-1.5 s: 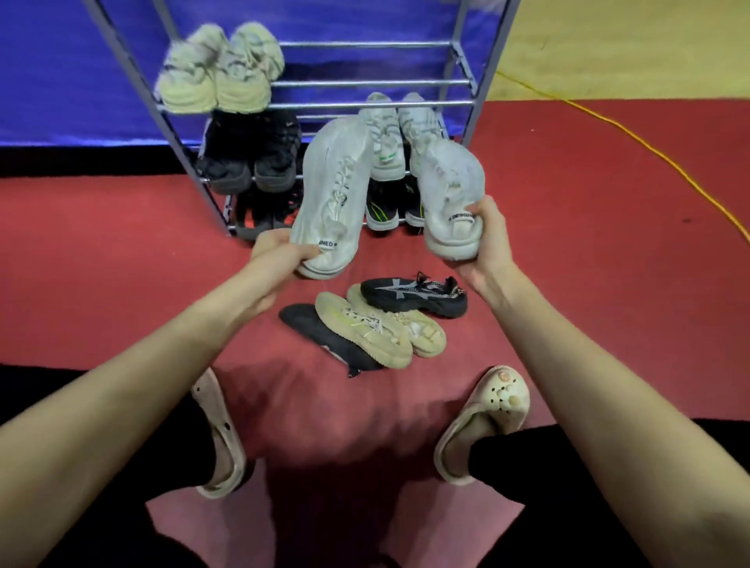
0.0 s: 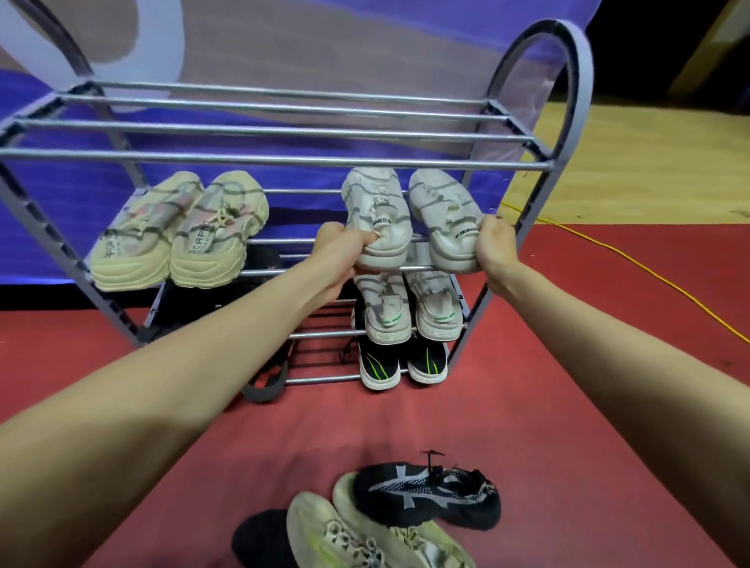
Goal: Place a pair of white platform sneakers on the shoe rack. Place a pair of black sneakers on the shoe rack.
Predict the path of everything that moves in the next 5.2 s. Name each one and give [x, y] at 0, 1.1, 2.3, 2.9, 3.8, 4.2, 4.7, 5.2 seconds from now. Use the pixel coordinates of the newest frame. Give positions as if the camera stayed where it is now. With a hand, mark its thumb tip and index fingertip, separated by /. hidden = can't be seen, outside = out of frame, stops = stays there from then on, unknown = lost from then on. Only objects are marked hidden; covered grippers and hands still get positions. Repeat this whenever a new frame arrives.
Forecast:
white platform sneaker: [377, 217] [394, 213] stops
black sneaker with gray pattern: [262, 541] [262, 541] [283, 564] [300, 559] [317, 531] [319, 552] [281, 563] [173, 442]
black sneaker with gray pattern: [427, 494] [427, 494] [421, 491] [396, 494] [394, 544] [395, 545] outside [394, 491]
left hand: [379, 242]/[378, 243] [348, 315]/[359, 308] outside outside outside outside outside outside
right hand: [489, 222]/[466, 228] [468, 322]/[473, 306] [461, 528]/[457, 496] [435, 544]/[432, 521] outside/[445, 559] outside outside [418, 501]/[412, 540]

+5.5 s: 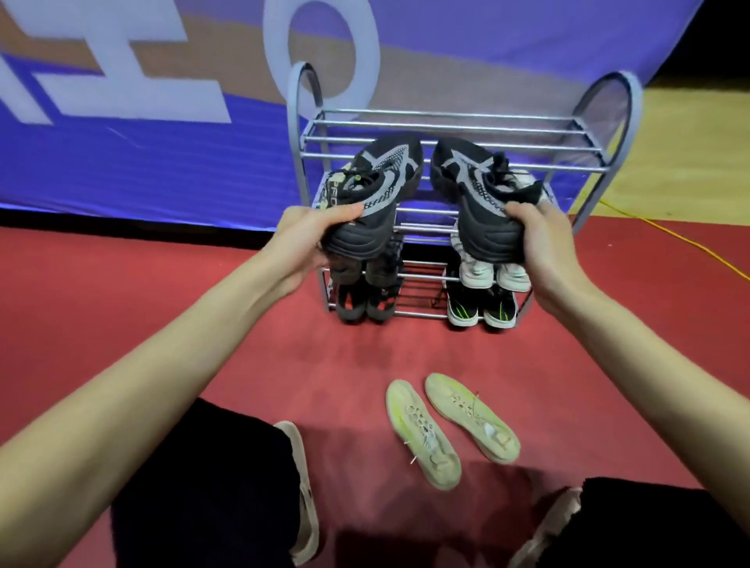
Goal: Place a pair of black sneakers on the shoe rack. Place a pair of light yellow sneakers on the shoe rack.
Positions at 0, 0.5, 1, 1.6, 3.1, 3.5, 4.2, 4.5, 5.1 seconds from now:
black sneaker with gray pattern: [373, 193] [334, 130] [339, 126] [339, 128] hidden hidden hidden [337, 132] [337, 132]
black sneaker with gray pattern: [483, 197] [402, 121] [388, 125] [386, 129] hidden hidden hidden [386, 132] [386, 132]
light yellow sneaker: [423, 433] [423, 433] [423, 433] [423, 433] [423, 417] [422, 417] [427, 379] [466, 317] [523, 141]
light yellow sneaker: [472, 417] [472, 417] [472, 417] [472, 417] [463, 410] [462, 409] [490, 375] [540, 308] [600, 169]
left hand: [362, 212]/[366, 221] [332, 135]/[330, 143] [337, 124]/[331, 135] [337, 119]/[339, 142] [460, 448]/[406, 453] [464, 456]/[416, 466] [431, 375]/[420, 377] [445, 309]/[457, 302] [517, 178]/[515, 180]
right hand: [503, 204]/[501, 207] [418, 117]/[428, 127] [399, 121]/[407, 130] [358, 154]/[379, 155] [481, 451]/[504, 420] [476, 450]/[501, 425] [490, 391]/[506, 385] [540, 338]/[560, 331] [605, 187]/[622, 185]

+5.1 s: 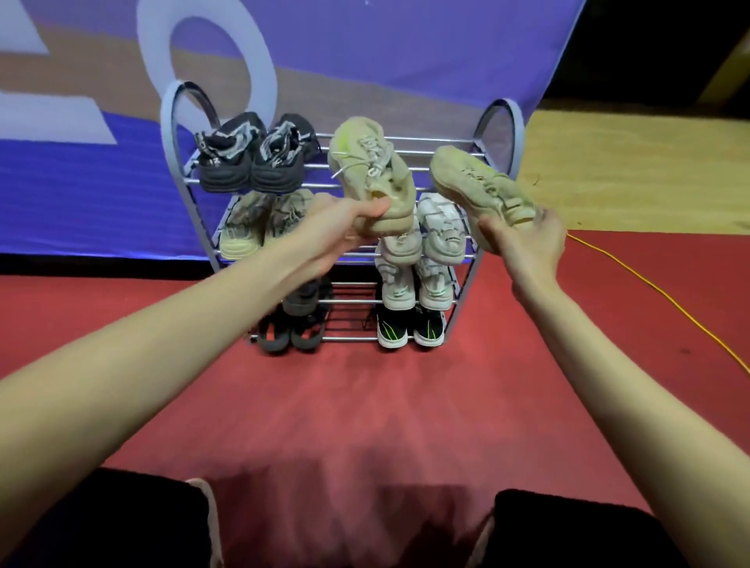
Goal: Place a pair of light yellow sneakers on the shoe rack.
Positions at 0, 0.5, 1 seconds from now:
light yellow sneaker: [371, 173] [397, 128] [419, 125]
light yellow sneaker: [483, 193] [462, 134] [464, 138]
left hand: [392, 207]/[391, 209] [401, 169]/[393, 172] [421, 163]/[408, 162]
right hand: [481, 213]/[502, 209] [457, 164]/[487, 161] [452, 186]/[491, 159]

